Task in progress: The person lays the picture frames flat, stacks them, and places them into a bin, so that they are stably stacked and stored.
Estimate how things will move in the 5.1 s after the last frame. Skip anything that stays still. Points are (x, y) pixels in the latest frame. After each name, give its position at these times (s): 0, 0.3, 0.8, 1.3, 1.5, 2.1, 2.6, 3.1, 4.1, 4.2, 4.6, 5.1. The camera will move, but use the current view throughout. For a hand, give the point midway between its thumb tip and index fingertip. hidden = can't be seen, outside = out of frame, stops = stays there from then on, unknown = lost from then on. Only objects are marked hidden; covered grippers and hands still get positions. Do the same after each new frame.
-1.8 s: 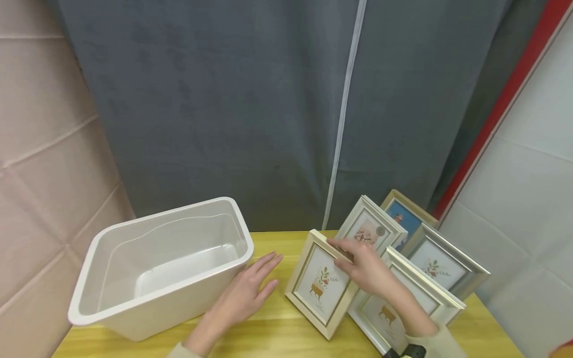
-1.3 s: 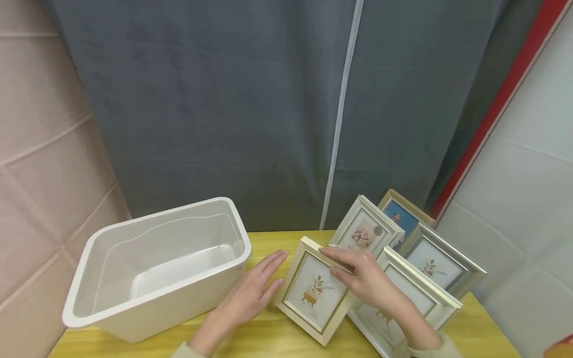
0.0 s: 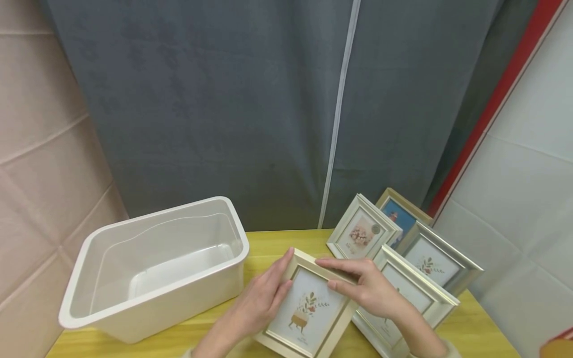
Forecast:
light wood picture frame with deer print: (305, 309) (306, 312) (308, 313) (308, 313) (311, 309) (316, 298) (317, 292) (312, 293) (297, 317) stops
left hand: (292, 268) (292, 270) (294, 272) (295, 274) (294, 277) (285, 283) (280, 280) (276, 274) (273, 285) stops
right hand: (323, 276) (326, 277) (329, 278) (331, 277) (335, 274) (346, 267) (352, 263) (349, 271) (340, 310) stops

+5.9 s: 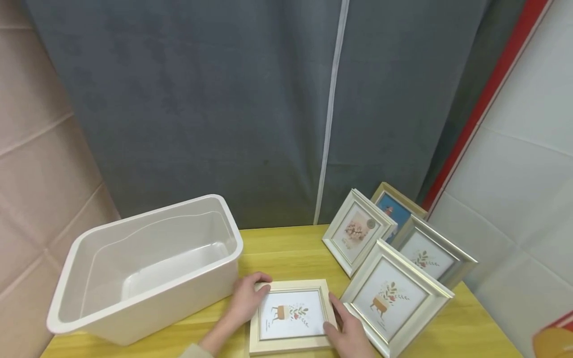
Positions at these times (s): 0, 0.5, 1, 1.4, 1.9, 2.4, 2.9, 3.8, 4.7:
white picture frame with deer print: (390, 297) (390, 297) (390, 297) (390, 297) (390, 297) (390, 297) (389, 298) (388, 295) (334, 311)
left hand: (270, 287) (264, 286) (260, 289) (260, 291) (260, 291) (260, 290) (262, 288) (280, 290) (301, 285)
right hand: (327, 312) (327, 314) (330, 309) (359, 284) (422, 258) (426, 273) (421, 282) (420, 270) (372, 280)

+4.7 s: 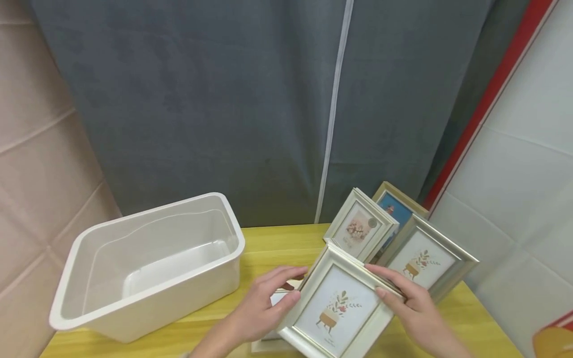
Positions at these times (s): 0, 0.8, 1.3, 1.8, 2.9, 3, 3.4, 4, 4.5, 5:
white picture frame with deer print: (337, 309) (305, 311) (303, 312) (310, 317) (315, 301) (314, 300) (306, 301) (294, 307) stops
left hand: (303, 283) (292, 265) (291, 266) (295, 276) (287, 283) (284, 282) (275, 275) (269, 277) stops
right hand: (374, 279) (343, 279) (340, 280) (348, 283) (357, 278) (357, 279) (352, 292) (343, 316) (341, 320) (338, 323)

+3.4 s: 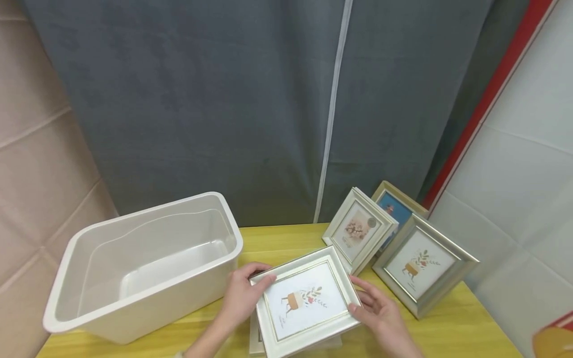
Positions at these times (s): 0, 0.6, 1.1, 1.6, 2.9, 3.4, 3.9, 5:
white picture frame with deer print: (304, 301) (293, 308) stops
right hand: (351, 293) (342, 317) (340, 321) (337, 324) (334, 321) (334, 321) (334, 318) (337, 312)

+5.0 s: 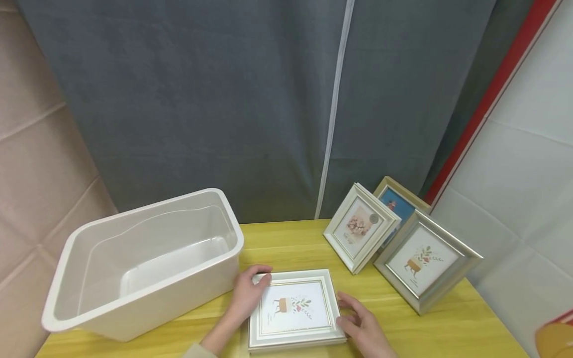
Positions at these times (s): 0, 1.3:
right hand: (338, 309) (374, 236)

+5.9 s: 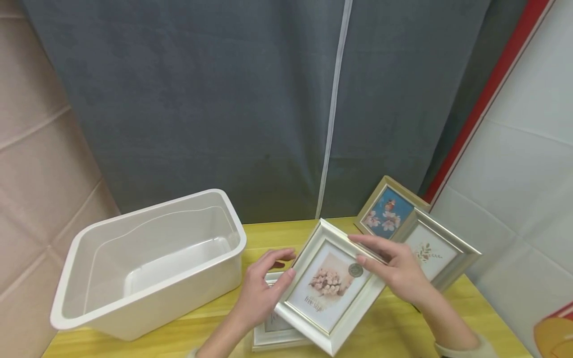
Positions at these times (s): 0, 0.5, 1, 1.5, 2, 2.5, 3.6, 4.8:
white picture frame with pink bouquet print: (328, 285) (315, 308) (310, 317) (317, 318) (322, 317) (324, 311) (329, 293) (296, 294)
left hand: (295, 263) (298, 262) (298, 263) (303, 270) (305, 273) (307, 275) (290, 282) (264, 264)
right hand: (355, 250) (339, 268) (333, 277) (343, 278) (348, 276) (354, 272) (364, 263) (343, 284)

